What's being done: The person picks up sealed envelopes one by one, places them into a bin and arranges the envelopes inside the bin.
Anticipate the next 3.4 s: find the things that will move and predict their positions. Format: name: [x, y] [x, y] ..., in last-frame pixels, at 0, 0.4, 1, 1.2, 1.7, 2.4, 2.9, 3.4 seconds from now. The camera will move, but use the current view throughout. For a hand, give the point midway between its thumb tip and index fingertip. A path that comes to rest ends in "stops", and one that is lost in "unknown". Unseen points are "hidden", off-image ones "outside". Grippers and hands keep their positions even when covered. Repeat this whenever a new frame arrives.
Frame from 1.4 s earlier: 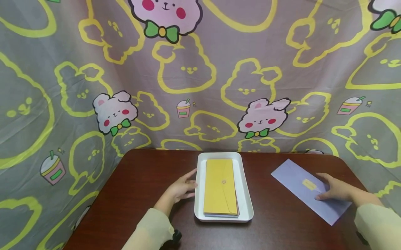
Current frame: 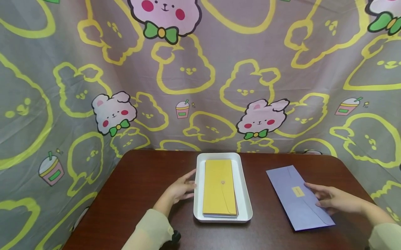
purple envelope with gold seal: [299, 197] [295, 194] [285, 183] [280, 178] [257, 172] [229, 181] [219, 184] [219, 185]
right hand: [311, 194] [304, 189] [300, 179] [296, 175] [270, 170] [241, 180] [230, 184] [229, 187]

